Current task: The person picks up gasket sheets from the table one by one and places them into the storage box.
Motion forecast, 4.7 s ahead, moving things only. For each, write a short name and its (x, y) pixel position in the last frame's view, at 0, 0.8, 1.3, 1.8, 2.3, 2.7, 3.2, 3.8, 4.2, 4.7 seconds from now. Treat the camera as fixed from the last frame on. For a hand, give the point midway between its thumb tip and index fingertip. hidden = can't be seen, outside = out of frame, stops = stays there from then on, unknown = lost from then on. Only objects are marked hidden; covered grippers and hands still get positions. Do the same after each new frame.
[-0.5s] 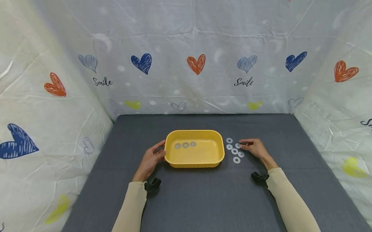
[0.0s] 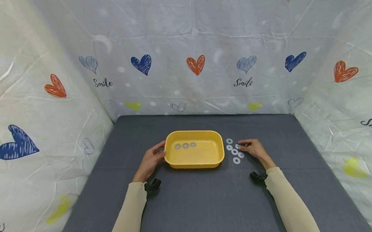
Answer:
silver metal washer gasket: (238, 146) (240, 147) (240, 146) (237, 144) (234, 143) (230, 141) (221, 141) (209, 142) (202, 141) (192, 143)
right hand: (227, 144) (229, 145) (229, 143) (226, 141) (222, 140) (218, 138) (209, 138) (198, 138) (192, 138) (182, 140)

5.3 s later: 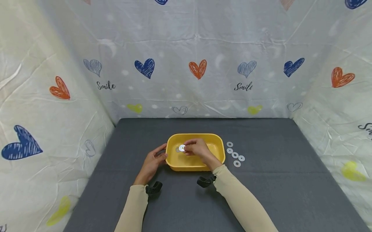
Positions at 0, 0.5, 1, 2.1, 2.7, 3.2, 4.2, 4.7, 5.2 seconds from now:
silver metal washer gasket: (182, 148) (179, 151) (179, 155) stops
right hand: (173, 145) (170, 149) (170, 151) (173, 144) (180, 141) (190, 140) (215, 141) (224, 144) (230, 148)

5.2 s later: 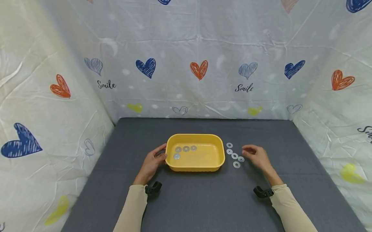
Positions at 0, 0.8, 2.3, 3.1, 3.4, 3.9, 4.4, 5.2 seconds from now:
silver metal washer gasket: (241, 159) (241, 159) (244, 159) (244, 158) (245, 156) (241, 155) (237, 153) (226, 147)
right hand: (230, 149) (230, 156) (232, 157) (233, 155) (233, 154) (230, 153) (226, 151) (215, 144)

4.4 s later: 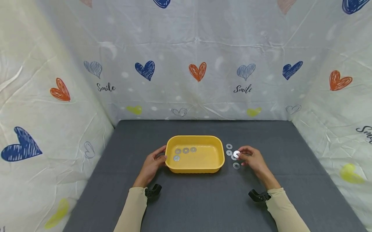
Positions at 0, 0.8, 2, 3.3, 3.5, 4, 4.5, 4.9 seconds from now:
silver metal washer gasket: (237, 154) (225, 148) (206, 143) (187, 148) (186, 150) (185, 155) (185, 158) (183, 158)
right hand: (225, 152) (215, 145) (196, 141) (177, 146) (177, 147) (175, 151) stops

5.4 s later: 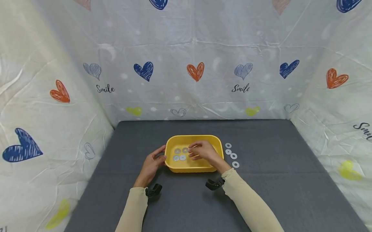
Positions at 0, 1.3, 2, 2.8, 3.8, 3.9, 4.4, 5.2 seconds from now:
right hand: (178, 147) (203, 147) (217, 150) (223, 152) (222, 155) (223, 155) (225, 155) (227, 149)

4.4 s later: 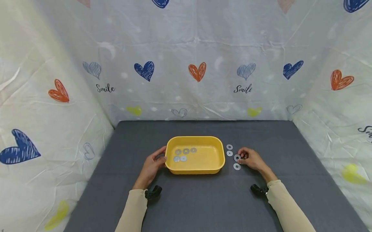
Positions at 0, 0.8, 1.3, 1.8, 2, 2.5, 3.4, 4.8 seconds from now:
silver metal washer gasket: (237, 158) (239, 153) (239, 148) (238, 147) (235, 147) (230, 146) (218, 143) (195, 148)
right hand: (226, 156) (228, 151) (228, 147) (226, 144) (224, 144) (219, 144) (207, 141) (185, 145)

